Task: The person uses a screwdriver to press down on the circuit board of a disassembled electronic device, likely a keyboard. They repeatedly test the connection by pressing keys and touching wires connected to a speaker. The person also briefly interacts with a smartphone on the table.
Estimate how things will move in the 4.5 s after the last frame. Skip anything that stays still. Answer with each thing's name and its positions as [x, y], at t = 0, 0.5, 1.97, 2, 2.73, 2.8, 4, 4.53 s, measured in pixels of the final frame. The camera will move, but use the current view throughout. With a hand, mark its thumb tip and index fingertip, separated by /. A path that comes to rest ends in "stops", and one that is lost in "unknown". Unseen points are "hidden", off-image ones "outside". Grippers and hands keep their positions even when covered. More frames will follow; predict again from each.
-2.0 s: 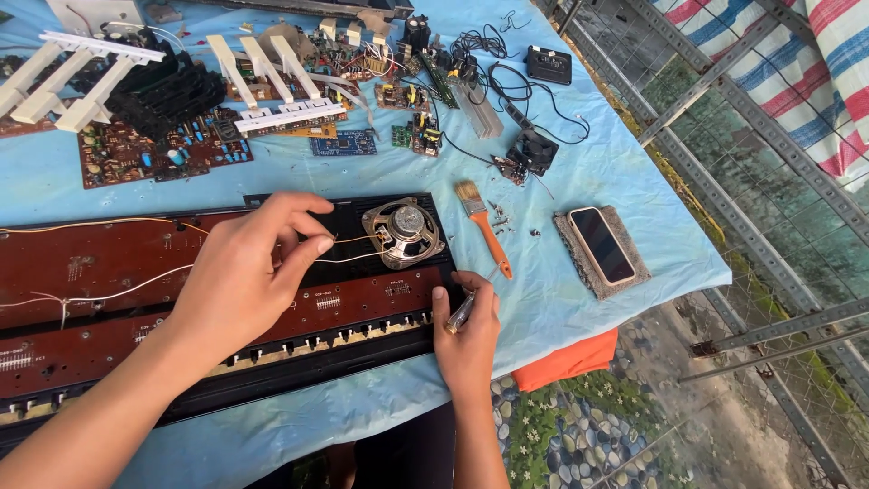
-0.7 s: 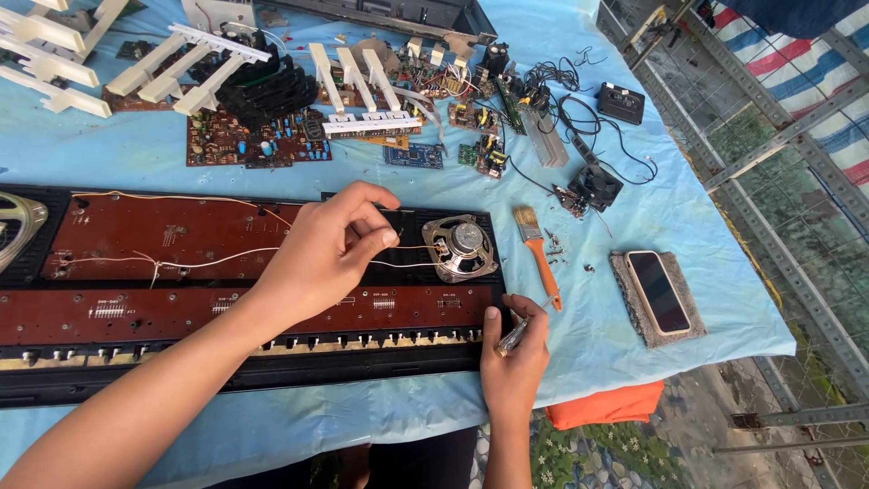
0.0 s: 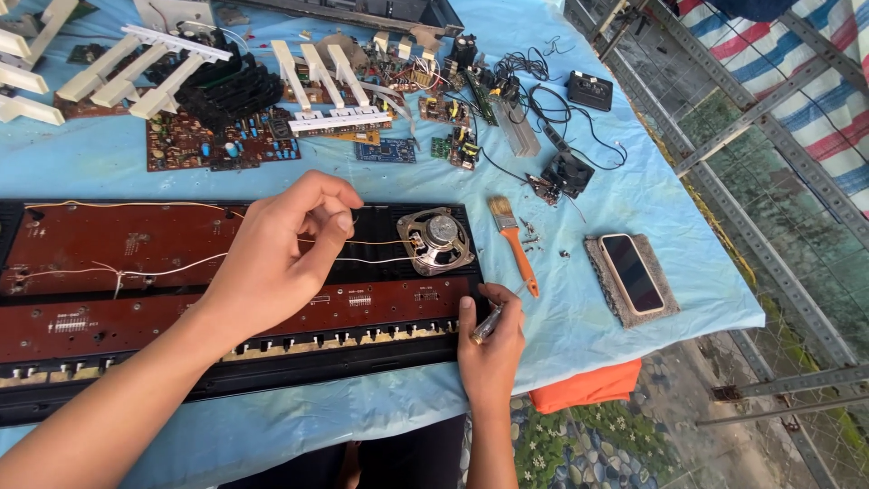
left hand: [349, 219]/[358, 213] [377, 272]/[380, 259] [310, 361]/[329, 320] [304, 362]/[321, 322] [304, 349]/[315, 309] stops

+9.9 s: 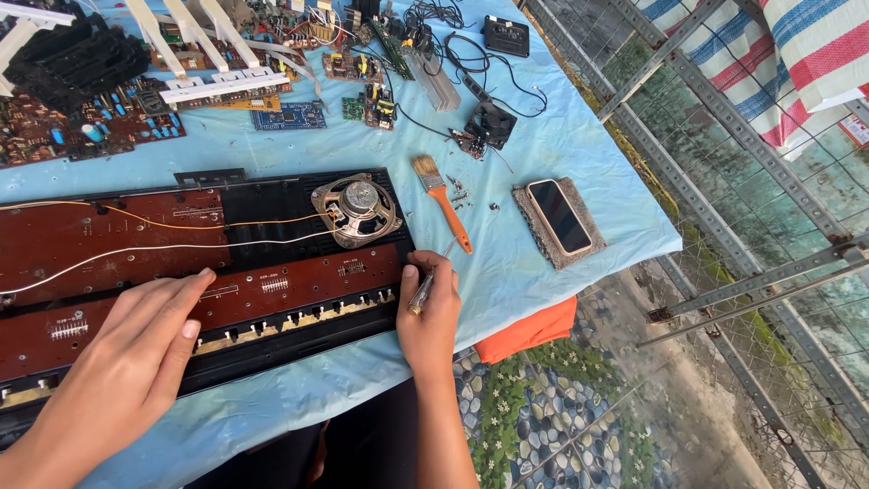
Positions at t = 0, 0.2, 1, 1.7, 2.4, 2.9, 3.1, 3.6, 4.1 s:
left hand: [195, 331]/[209, 271] [195, 331]/[209, 271] [195, 330]/[209, 271] [196, 331]/[210, 271] [200, 333]/[210, 273] [202, 332]/[215, 273] [202, 330]/[214, 273] [221, 341]/[222, 279] [213, 338]/[198, 339]

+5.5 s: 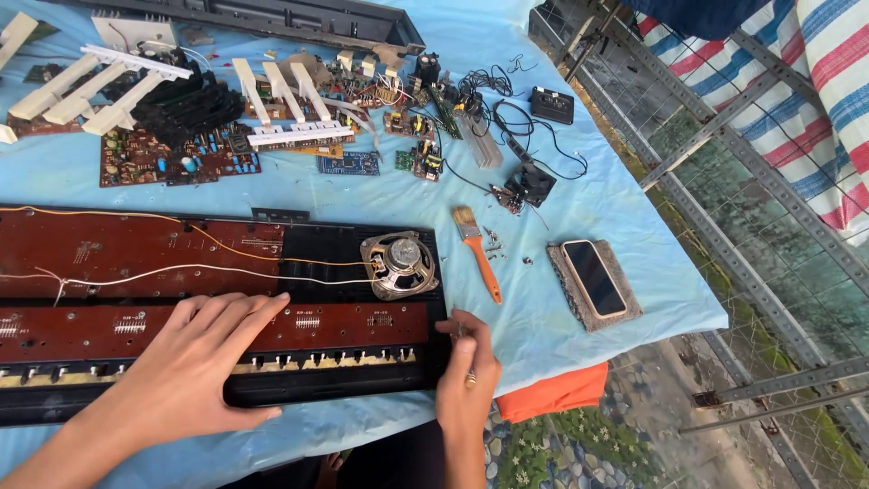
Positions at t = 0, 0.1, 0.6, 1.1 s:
small screwdriver with clear handle: [466, 356] [467, 344] [464, 284] [471, 290]
left hand: [279, 413]/[282, 297] [283, 414]/[283, 297] [257, 409]/[275, 306] [235, 386]/[261, 311]
right hand: [469, 338]/[451, 317] [486, 334]/[469, 334] [463, 293]/[463, 282] [473, 300]/[468, 286]

